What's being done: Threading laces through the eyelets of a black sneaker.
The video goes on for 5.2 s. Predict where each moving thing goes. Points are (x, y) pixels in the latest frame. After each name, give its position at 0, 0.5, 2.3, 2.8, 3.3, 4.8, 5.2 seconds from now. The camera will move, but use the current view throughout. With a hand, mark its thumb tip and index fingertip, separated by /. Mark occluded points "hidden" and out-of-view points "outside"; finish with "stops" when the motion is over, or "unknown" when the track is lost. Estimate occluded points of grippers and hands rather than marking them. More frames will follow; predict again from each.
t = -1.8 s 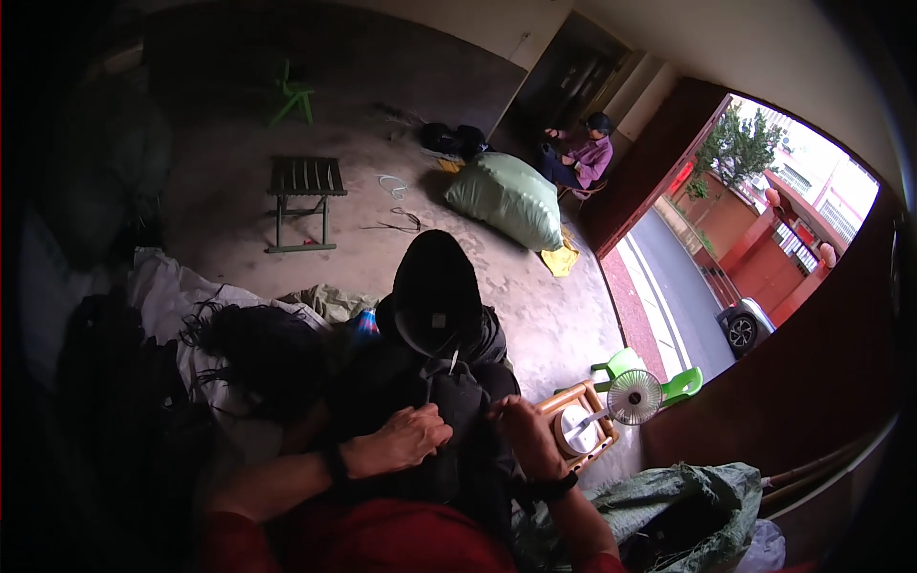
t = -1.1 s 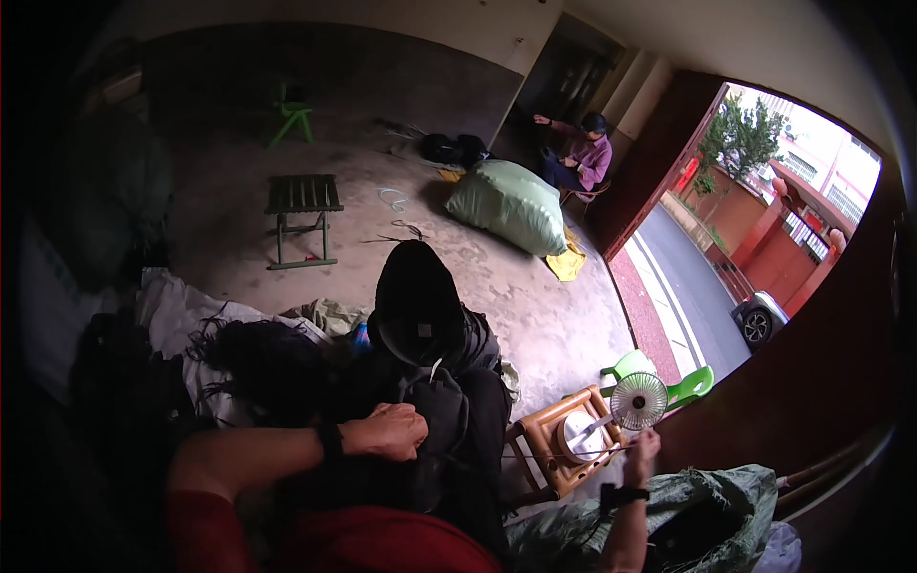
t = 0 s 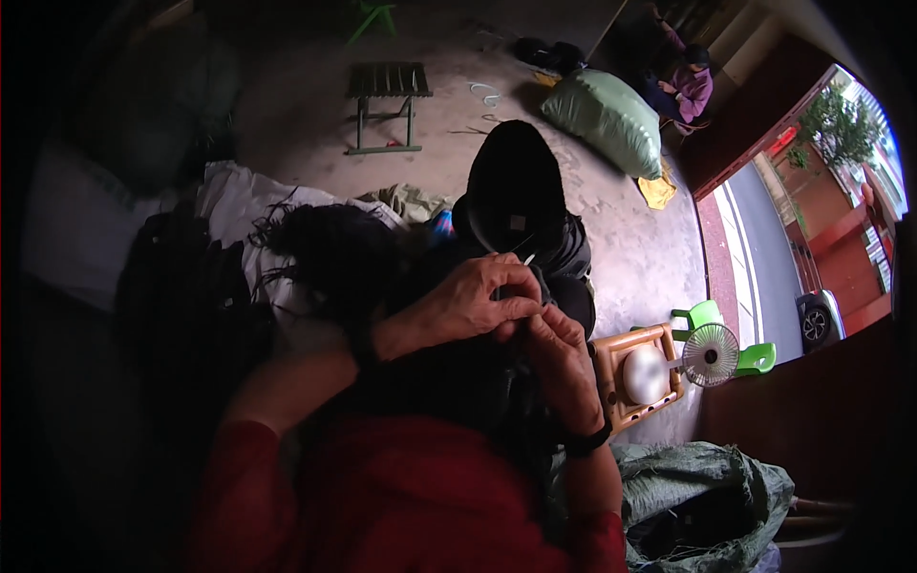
black shoelace: (527, 318) (567, 375) (577, 316) (486, 349) (482, 358) (504, 362) (519, 373)
black sneaker upper: (513, 272) (508, 297) stops
left hand: (535, 313)/(531, 301) (492, 393)/(513, 332) (509, 300)/(531, 281) (262, 203)/(270, 205) (134, 241)/(138, 234) (474, 348)/(462, 350) (484, 368)/(479, 365)
right hand: (534, 316)/(511, 317) (788, 378)/(792, 358) (860, 295)/(867, 265) (661, 380)/(659, 376) (531, 378)/(528, 377) (532, 365)/(531, 371) (531, 366)/(531, 372)

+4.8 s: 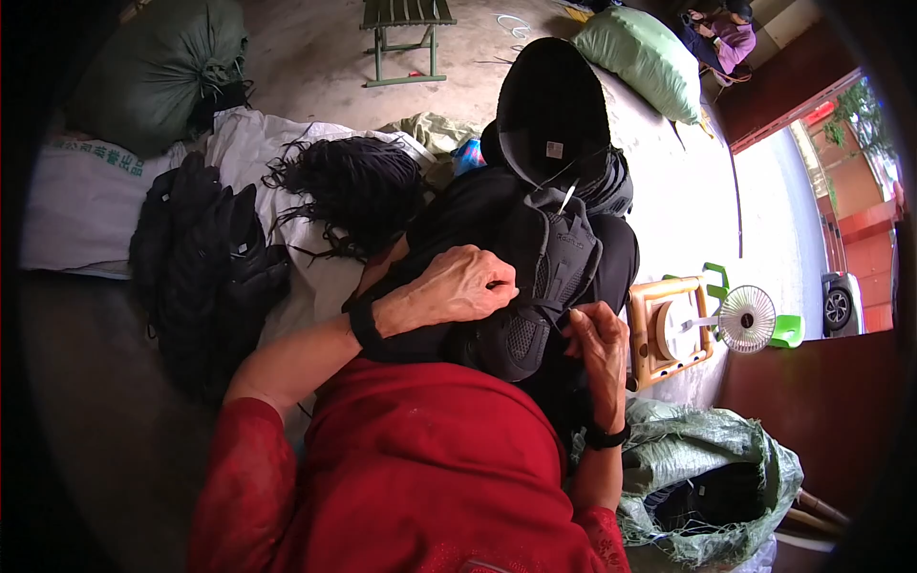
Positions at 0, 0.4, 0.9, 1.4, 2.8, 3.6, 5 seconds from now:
black shoelace: (542, 307) (558, 320) (540, 313) (555, 307) (561, 293) (584, 321) (623, 294)
left hand: (509, 289)/(496, 290) (520, 312)/(515, 309) (520, 299)/(502, 290) (518, 293)/(526, 280) (540, 304)/(544, 287) (550, 311)/(552, 290) (552, 316)/(594, 282)
right hand: (573, 311)/(570, 318) (571, 312)/(570, 318) (570, 315)/(570, 316) (579, 317)/(582, 299) (568, 302)/(567, 302) (739, 369)/(740, 367) (773, 280)/(772, 266)

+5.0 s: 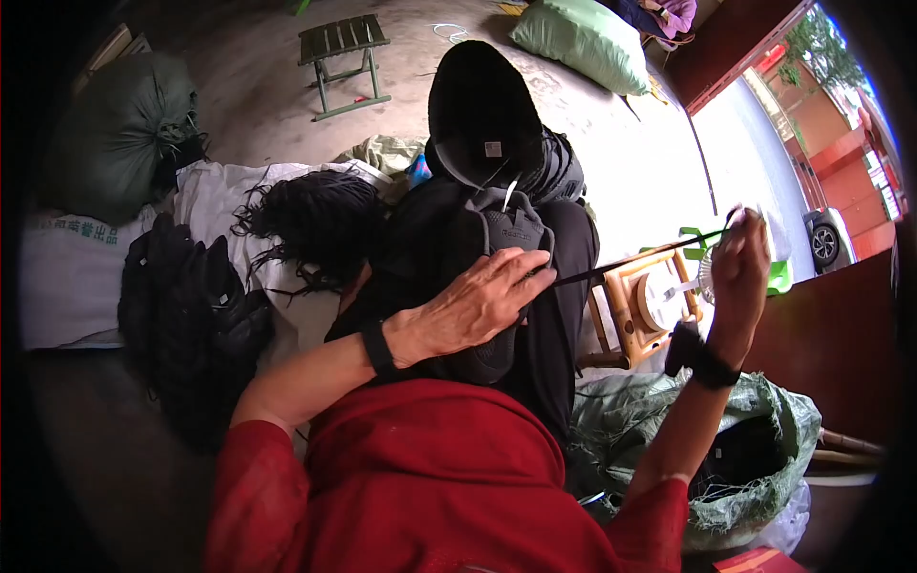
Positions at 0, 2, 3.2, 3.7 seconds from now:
black shoelace: (580, 276) (545, 284) (549, 284) (595, 309)
left hand: (515, 312)/(547, 270) (480, 299)/(488, 290) (483, 283)/(480, 279) (556, 318)/(589, 287)

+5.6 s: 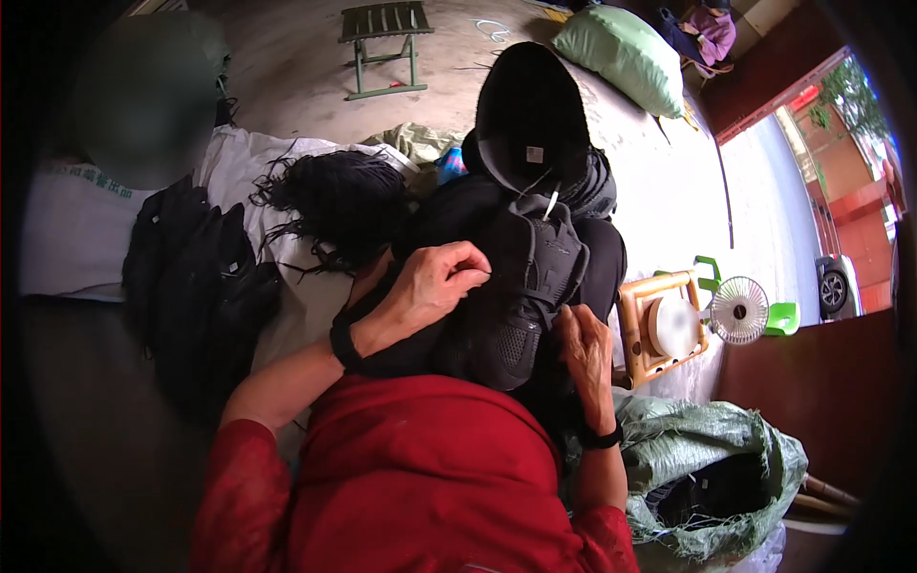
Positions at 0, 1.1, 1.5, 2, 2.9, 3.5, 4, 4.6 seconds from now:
black shoelace: (530, 301) (548, 314) (543, 299) (573, 321) (626, 323) (571, 317) (593, 294) (538, 299)
black sneaker upper: (536, 238) (539, 233) (535, 229) (532, 232) (557, 237) (538, 233) stops
left hand: (483, 279)/(481, 273) (507, 288)/(511, 282) (508, 286)/(520, 275) (535, 309)/(533, 302) (546, 313)/(564, 309) (552, 314)/(589, 281) (560, 315)/(589, 274) (507, 292)/(497, 271)
right hand: (561, 311)/(559, 325) (574, 309)/(578, 287) (562, 312)/(571, 297) (564, 284)/(560, 284) (888, 361)/(891, 352) (596, 317)/(583, 323) (622, 284)/(610, 276) (577, 316)/(571, 312)

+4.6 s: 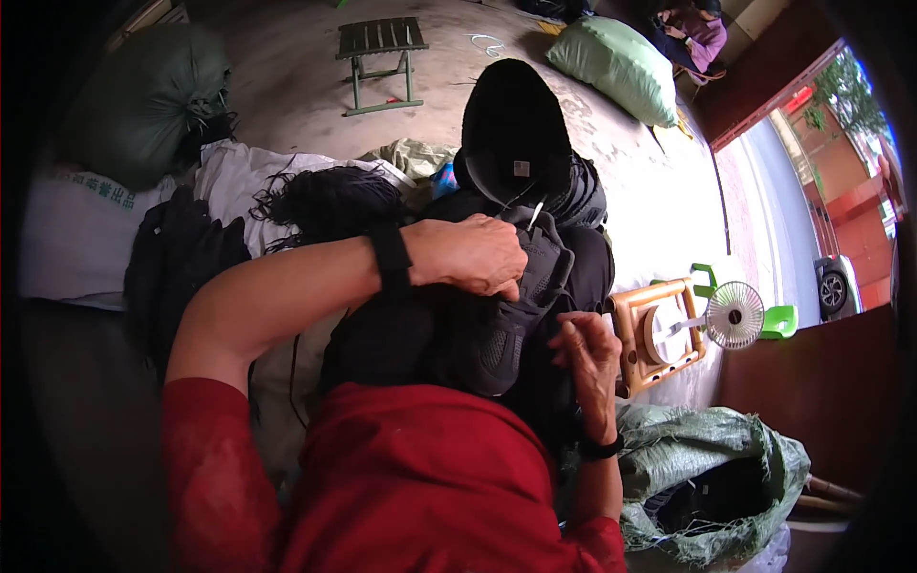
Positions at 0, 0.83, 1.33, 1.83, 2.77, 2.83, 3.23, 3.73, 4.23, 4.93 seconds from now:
black shoelace: (527, 308) (563, 287) (586, 298) (537, 291) (524, 305) (524, 304) (524, 305) (520, 308) (528, 309) (536, 302)
left hand: (498, 301)/(487, 281) (502, 302)/(523, 279) (520, 281)/(540, 274) (365, 116)/(387, 101) (324, 225)/(327, 224) (380, 231)/(382, 230) (478, 302)/(483, 287) (480, 276)/(477, 276) (498, 288)/(497, 284) (504, 283)/(512, 269)
right hand: (567, 323)/(560, 320) (754, 281)/(749, 259) unknown

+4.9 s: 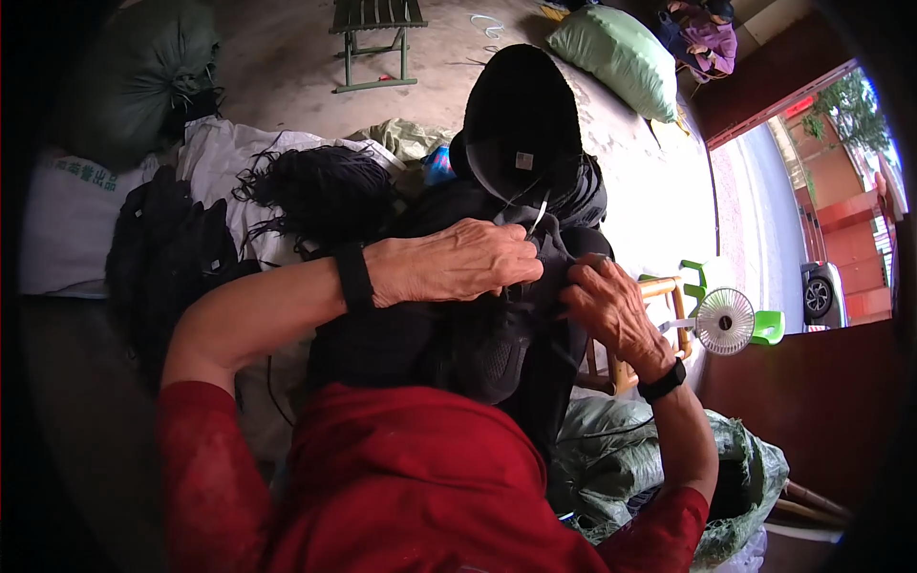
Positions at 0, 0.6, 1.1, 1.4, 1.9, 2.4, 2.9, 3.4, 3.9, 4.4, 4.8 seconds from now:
black shoelace: (536, 307) (541, 311) (564, 314) (615, 301) (576, 311) (560, 314) (540, 305) (527, 298) (526, 306) (533, 285) (569, 295)
left hand: (504, 286)/(514, 274) (512, 318)/(516, 303) (540, 328)/(537, 305) (534, 325)/(530, 297) (524, 320)/(533, 300) (542, 320)/(527, 311) (516, 286)/(522, 266) (496, 279)/(488, 270) (489, 290)/(484, 274) (566, 275)/(556, 276) (514, 284)/(522, 279)
right hand: (569, 316)/(565, 297) (553, 315)/(559, 307) (610, 264)/(600, 251) unknown

